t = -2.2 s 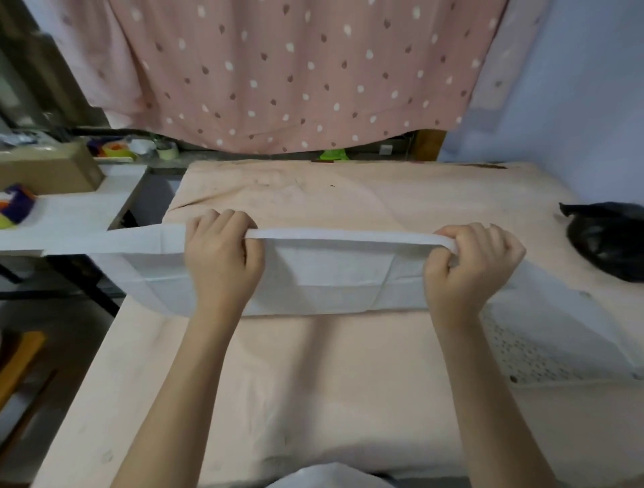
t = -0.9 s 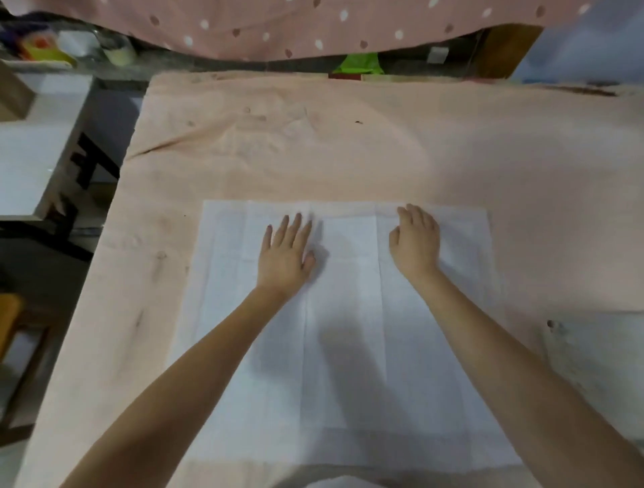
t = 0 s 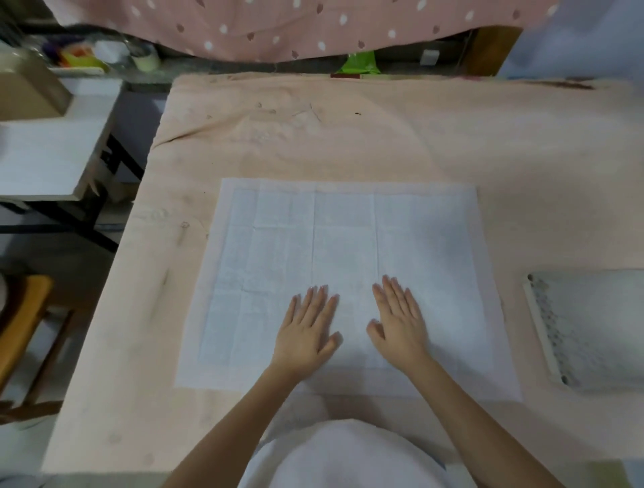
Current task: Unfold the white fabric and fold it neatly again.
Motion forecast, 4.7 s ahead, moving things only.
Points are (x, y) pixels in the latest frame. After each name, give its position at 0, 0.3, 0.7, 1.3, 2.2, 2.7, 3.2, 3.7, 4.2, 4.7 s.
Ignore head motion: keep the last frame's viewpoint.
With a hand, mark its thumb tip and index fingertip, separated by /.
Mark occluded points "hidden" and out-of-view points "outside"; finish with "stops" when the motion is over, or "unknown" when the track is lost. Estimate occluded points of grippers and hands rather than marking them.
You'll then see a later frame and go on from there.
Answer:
white and gray fabric sheet: (345, 280) (346, 285) (347, 289) (348, 290) (347, 255) (347, 249) stops
left hand: (338, 332)/(334, 296) (333, 401)/(337, 353) (326, 374)/(333, 339) (269, 384)/(286, 370) (274, 259)/(273, 262) (299, 272)/(291, 248) (330, 290)/(319, 267) (305, 287)/(290, 265) (318, 287)/(306, 263) (325, 283)/(315, 261)
right hand: (376, 322)/(379, 292) (376, 410)/(370, 358) (376, 385)/(377, 349) (419, 398)/(410, 378) (423, 270)/(421, 272) (389, 284)/(393, 260) (361, 292)/(368, 271) (442, 295)/(452, 279) (436, 286)/(453, 268) (344, 290)/(352, 269)

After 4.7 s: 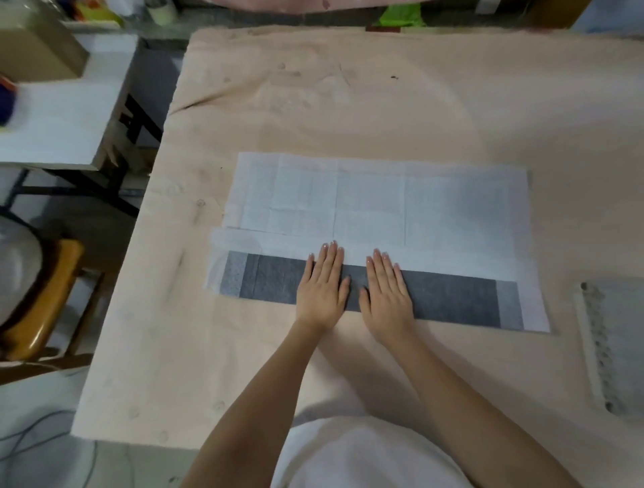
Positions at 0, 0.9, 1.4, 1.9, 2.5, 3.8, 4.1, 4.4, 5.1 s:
white and gray fabric sheet: (374, 239) (370, 236) (369, 238) (369, 241) (371, 260) (368, 267) (366, 268) (362, 268) (369, 266)
left hand: (344, 277)/(336, 251) (281, 231)/(268, 205) (343, 174)/(338, 152) (333, 170)/(324, 167) (311, 209)/(312, 200) (361, 240)/(357, 215) stops
right hand: (365, 286)/(375, 262) (381, 256)/(387, 238) (409, 181)/(414, 155) (417, 175)/(422, 171) (446, 212)/(440, 196) (369, 244)/(378, 219) (384, 244)/(393, 221) (441, 247)/(452, 224) (442, 238)/(461, 218)

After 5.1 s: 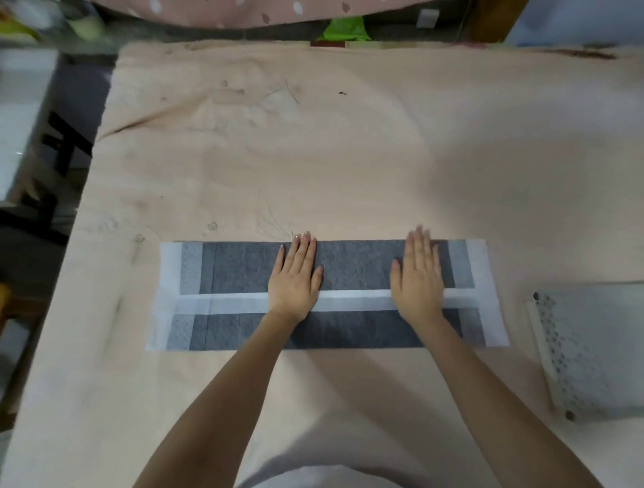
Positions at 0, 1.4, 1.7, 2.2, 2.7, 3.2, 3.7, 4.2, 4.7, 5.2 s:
white and gray fabric sheet: (328, 294) (327, 297) (327, 298) (330, 296) (352, 306) (375, 297) (379, 295) (377, 293) stops
left hand: (318, 265)/(309, 236) (169, 254)/(156, 247) (185, 254)/(174, 256) (183, 249)/(162, 257) (227, 231)/(222, 247) (309, 238)/(309, 256) (325, 264)/(324, 260) (329, 291)/(332, 261) (336, 292)/(335, 264) (328, 283)/(329, 256)
right hand: (399, 259)/(416, 236) (200, 326)/(209, 305) (134, 338)/(167, 312) (159, 314)/(177, 301) (229, 310)/(233, 324) (331, 312)/(332, 330) (332, 317)/(337, 328) (347, 320)/(350, 327) (342, 292)/(343, 300) (328, 278)/(336, 259)

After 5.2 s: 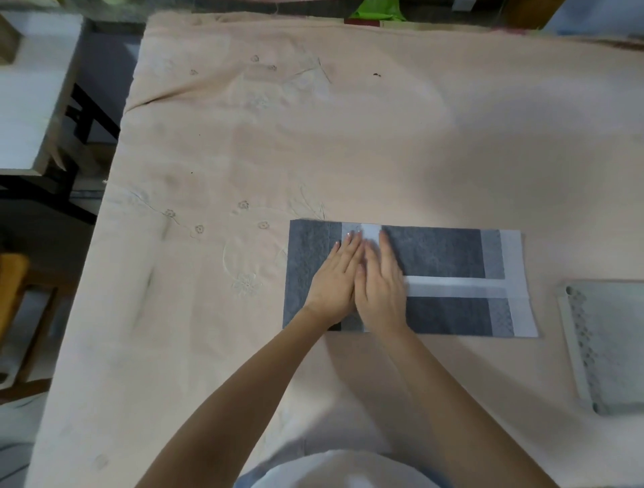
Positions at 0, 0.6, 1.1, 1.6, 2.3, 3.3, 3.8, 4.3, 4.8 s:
white and gray fabric sheet: (408, 279) (406, 278) (411, 278) (410, 278) (406, 282) (404, 301) (363, 295) (366, 296) (369, 304)
left hand: (362, 268)/(362, 241) (310, 255)/(301, 227) (318, 258)/(313, 235) (323, 249)/(311, 225) (326, 307)/(316, 278) (298, 285)/(279, 288) (321, 181)/(324, 170) (293, 316)/(325, 277) (305, 396)/(319, 357)
right hand: (364, 263)/(370, 244) (359, 249)/(372, 225) (326, 253)/(334, 230) (359, 254)/(372, 230) (376, 281)/(387, 259) (361, 248)/(380, 246) (395, 242)/(404, 247) (440, 308)/(419, 286) (436, 367)/(418, 348)

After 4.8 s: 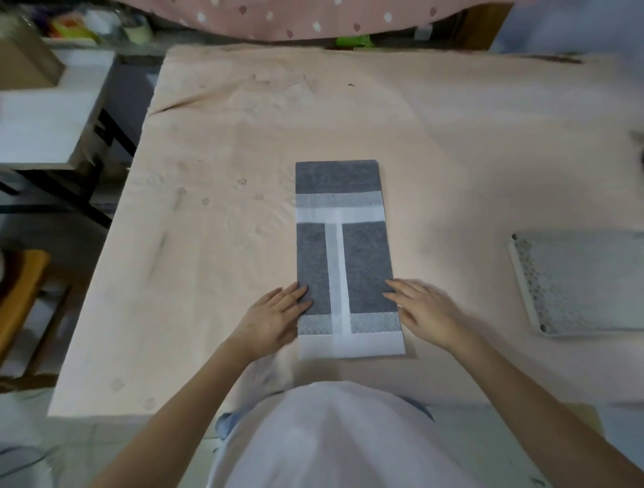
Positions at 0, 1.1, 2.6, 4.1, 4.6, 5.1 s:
white and gray fabric sheet: (345, 257) (339, 217) stops
left hand: (292, 336)/(304, 302) (297, 234)/(295, 250) (333, 246)/(331, 228) (313, 248)/(303, 231) (338, 278)/(354, 247) (347, 264)/(354, 246)
right hand: (404, 308)/(388, 294) (373, 239)/(389, 251) (339, 234)/(347, 217) (350, 259)/(356, 237) (364, 253)/(360, 236) (398, 228)/(386, 222)

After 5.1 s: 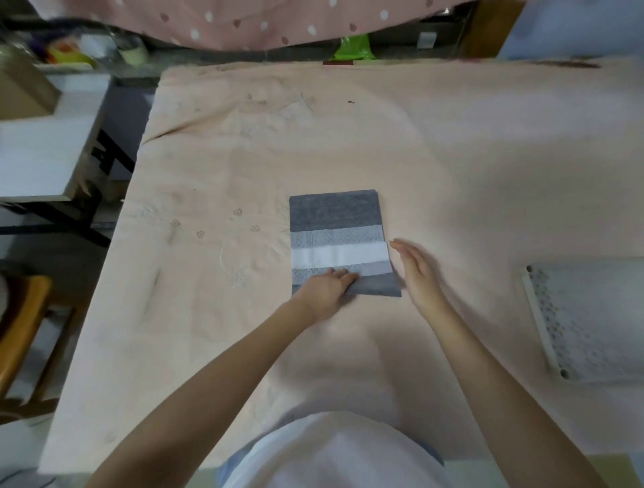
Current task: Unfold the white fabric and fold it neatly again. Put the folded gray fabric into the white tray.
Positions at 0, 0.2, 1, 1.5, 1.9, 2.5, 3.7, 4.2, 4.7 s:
white and gray fabric sheet: (340, 244) (349, 263) (341, 338) (338, 340) (340, 341) (473, 359) outside outside outside
left hand: (349, 290)/(356, 270) (358, 273)/(366, 265) (282, 333)/(288, 332) (270, 339)/(274, 329) (272, 337)/(280, 325) (398, 322)/(410, 309) outside (637, 301)/(636, 288) (627, 298)/(629, 286)
right hand: (402, 251)/(389, 244) (439, 265)/(423, 260) (394, 331)/(388, 324) (403, 332)/(392, 326) (392, 352)/(386, 333) (541, 407)/(530, 382) outside outside outside

